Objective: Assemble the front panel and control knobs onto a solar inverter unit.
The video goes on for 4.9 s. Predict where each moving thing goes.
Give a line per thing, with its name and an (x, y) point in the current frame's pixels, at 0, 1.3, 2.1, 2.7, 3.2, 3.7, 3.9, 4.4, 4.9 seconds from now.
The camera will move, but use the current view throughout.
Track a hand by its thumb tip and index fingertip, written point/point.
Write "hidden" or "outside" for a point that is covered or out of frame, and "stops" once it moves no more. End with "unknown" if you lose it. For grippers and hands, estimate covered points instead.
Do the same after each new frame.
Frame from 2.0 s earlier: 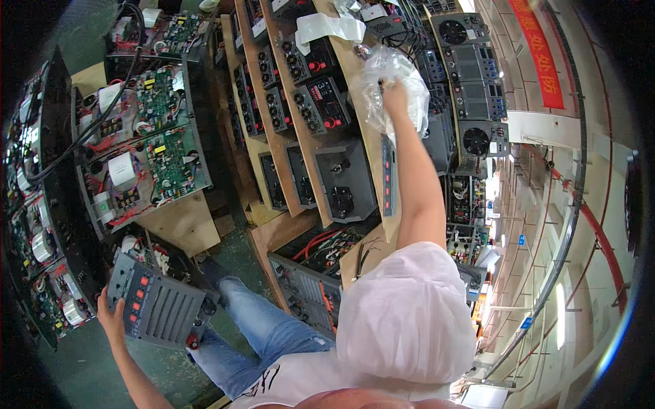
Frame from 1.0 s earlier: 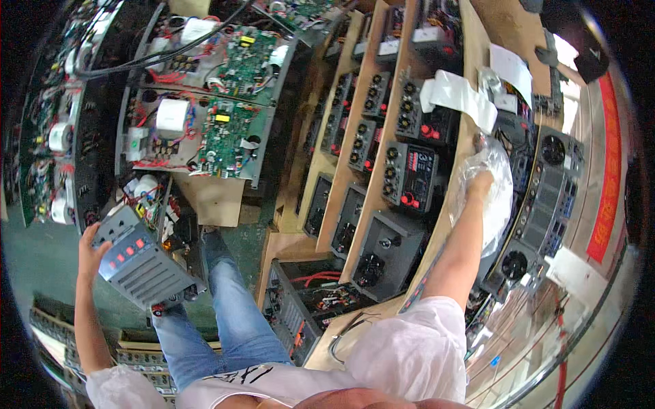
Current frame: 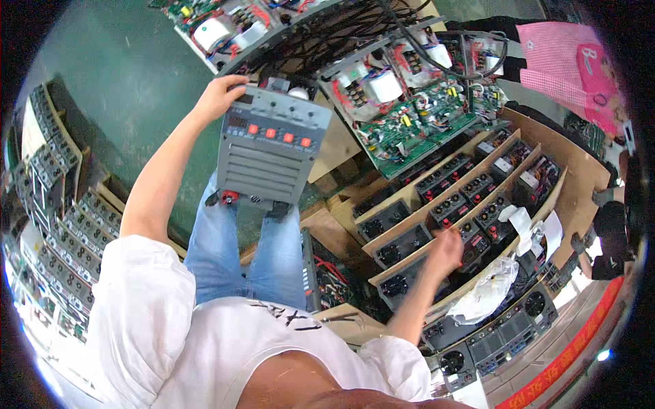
orange and black control knob: hidden (272, 145) (298, 145) (305, 127) (297, 116) (293, 114) (293, 115) (297, 115) (301, 115)
left hand: (242, 90)/(244, 82) (262, 129)/(272, 126) (291, 151)/(292, 144) (248, 109)/(241, 103) (264, 110)/(262, 107) (267, 110)/(266, 108) stops
right hand: (444, 233)/(452, 227) (267, 158)/(278, 139) (298, 148)/(304, 138) (299, 136)/(303, 119) (299, 124)/(297, 109) (298, 119)/(292, 106) (299, 119)/(293, 107) (300, 122)/(292, 108) (299, 112)/(308, 97)

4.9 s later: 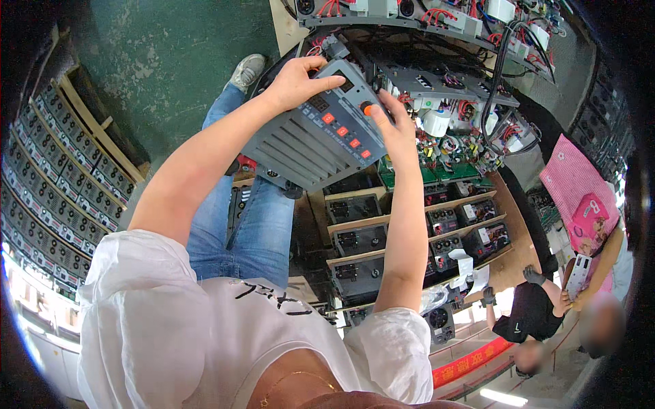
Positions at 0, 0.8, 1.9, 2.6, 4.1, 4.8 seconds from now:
grey inverter unit with open chassis: (312, 125) (317, 129) (317, 129) (313, 126) (314, 125) (333, 132)
orange and black control knob: hidden (309, 81) (369, 139) (380, 125) stops
orange and black control knob: hidden (304, 99) hidden hidden hidden (362, 158)
left hand: (339, 83)/(332, 77) (299, 39)/(330, 63) (358, 137)/(359, 126) (339, 70)/(328, 57) (333, 57)/(321, 50) (377, 136)/(386, 153)
right hand: (372, 109)/(383, 94) (366, 122)/(377, 102) (368, 151)/(382, 138) (381, 133)/(387, 122) (379, 133)/(387, 114) (366, 171)/(378, 158)

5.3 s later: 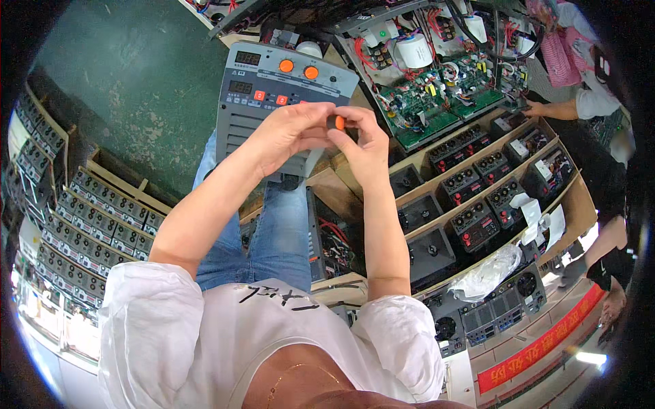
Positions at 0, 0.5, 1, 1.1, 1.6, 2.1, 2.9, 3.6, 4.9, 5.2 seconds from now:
grey inverter unit with open chassis: (281, 107) (283, 111) (281, 113) (281, 113) (284, 113) (285, 112) (285, 110) (274, 114) (297, 132) (306, 139)
orange and black control knob: (287, 65) (287, 65) (287, 65) (287, 65) (287, 65) (287, 65) (288, 69) (255, 157) (295, 208) (320, 214)
orange and black control knob: (311, 73) (311, 73) (311, 73) (311, 73) (311, 73) (311, 73) (314, 76) (279, 163) (313, 203) (337, 207)
orange and black control knob: (337, 123) (352, 92) (340, 84) (341, 84) (341, 84) (342, 84) (337, 84) (303, 169) (333, 199) (354, 203)
left hand: (324, 108)/(338, 110) (246, 54)/(233, 34) (255, 53)/(248, 44) (255, 53)/(248, 44) (258, 53)/(252, 45) (257, 53)/(250, 46) (256, 66)/(252, 66) (224, 146)/(220, 135) (269, 204)/(257, 199) (290, 213)/(281, 208)
right hand: (330, 134)/(338, 108) (351, 104)/(355, 87) (346, 90)/(341, 75) (346, 90)/(341, 75) (351, 90)/(340, 78) (348, 87)/(346, 63) (338, 98)/(346, 81) (305, 169)/(317, 155) (338, 195)/(345, 178) (353, 196)/(363, 178)

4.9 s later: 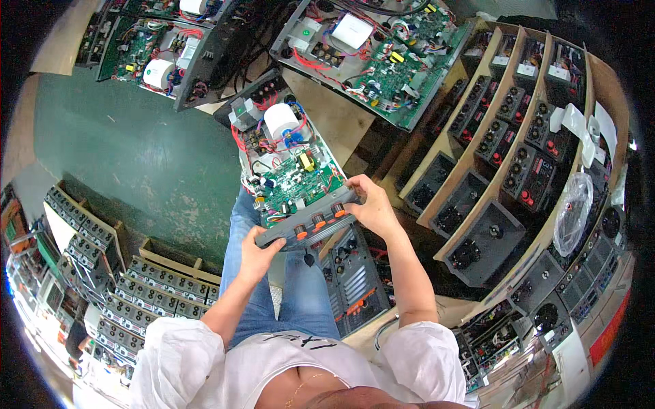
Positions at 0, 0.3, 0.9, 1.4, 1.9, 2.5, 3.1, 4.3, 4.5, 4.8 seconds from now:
grey inverter unit with open chassis: (290, 164) (303, 166) (312, 167) (308, 162) (310, 169) (317, 175) (334, 186) (349, 176) (346, 169) (345, 170)
orange and black control knob: (301, 234) (330, 233) hidden hidden hidden hidden hidden hidden hidden hidden
orange and black control knob: (319, 223) (348, 219) hidden hidden hidden hidden hidden hidden hidden hidden
orange and black control knob: (339, 212) (365, 208) hidden hidden hidden hidden hidden hidden hidden hidden
left hand: (283, 241)/(271, 239) (307, 244)/(297, 242) (321, 245)/(312, 243) (329, 248)/(323, 241) (256, 121)/(246, 113) (253, 143)/(255, 136) (261, 176)/(260, 160) (277, 178)/(270, 164) (274, 169)/(267, 155) (274, 169)/(267, 156)
right hand: (348, 207)/(349, 187) (368, 203)/(369, 179) (329, 219)/(369, 209) (348, 214)/(380, 207) (342, 228)/(371, 219) (366, 228)/(390, 217) (389, 236)/(404, 227) (407, 200)/(412, 191) (404, 190)/(411, 181) (404, 188)/(415, 177)

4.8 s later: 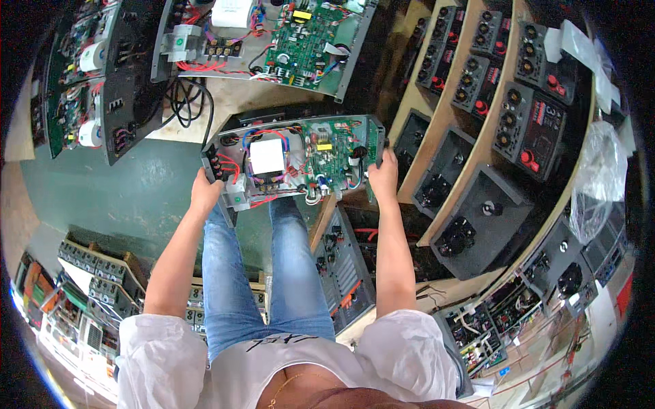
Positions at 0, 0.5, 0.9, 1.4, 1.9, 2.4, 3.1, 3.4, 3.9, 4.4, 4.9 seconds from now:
grey inverter unit with open chassis: (294, 162) (298, 158) (297, 158) (298, 155) (295, 155) (297, 156) (300, 150) (300, 150) (298, 149) (299, 156) (291, 160)
left hand: (219, 183)/(211, 170) (221, 178)/(215, 167) (222, 177)/(212, 160) (219, 169)/(209, 151) (220, 164)/(210, 150) (227, 170)/(213, 146) (231, 183)/(223, 162) (232, 183)/(223, 162) (231, 186)/(212, 162) (229, 184)/(208, 156) (221, 197)/(205, 169)
right hand: (373, 164)/(384, 148) (372, 178)/(391, 165) (371, 183)/(380, 176) (366, 185)/(372, 181) (363, 179)/(370, 168) (364, 176)/(385, 166) (371, 164)/(384, 150) (369, 162)/(385, 148) (369, 164)/(379, 150) (370, 166)/(381, 150) (366, 182)/(378, 171)

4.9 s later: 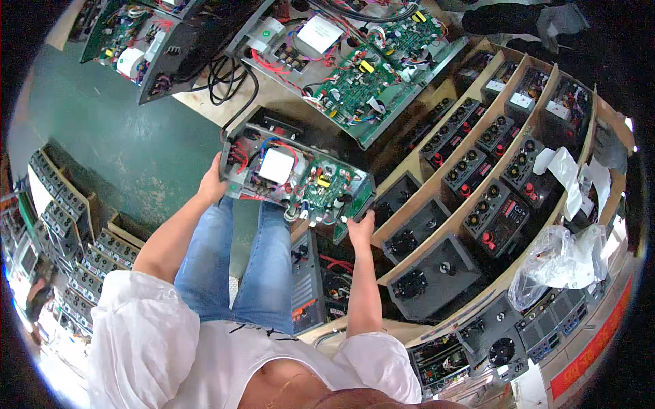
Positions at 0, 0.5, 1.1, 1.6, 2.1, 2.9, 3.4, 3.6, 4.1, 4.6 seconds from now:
grey inverter unit with open chassis: (297, 176) (282, 190) (319, 216) (355, 192) (368, 176) (428, 59) (420, 45) (422, 43) (473, 37) hidden
left hand: (222, 181)/(218, 150) (191, 199)/(194, 164) (169, 248)/(167, 195) (176, 219)/(181, 161) (186, 176)/(202, 115) (289, 5)/outside outside outside outside (193, 62)/(200, 50)
right hand: (350, 217)/(362, 212) (345, 250)/(362, 238) (433, 289)/(457, 262) (486, 260)/(502, 233) (480, 255)/(496, 231) (565, 164)/(558, 145) (559, 133)/(556, 121) (554, 127)/(554, 116) (548, 207)/(549, 200) (360, 196)/(368, 189)

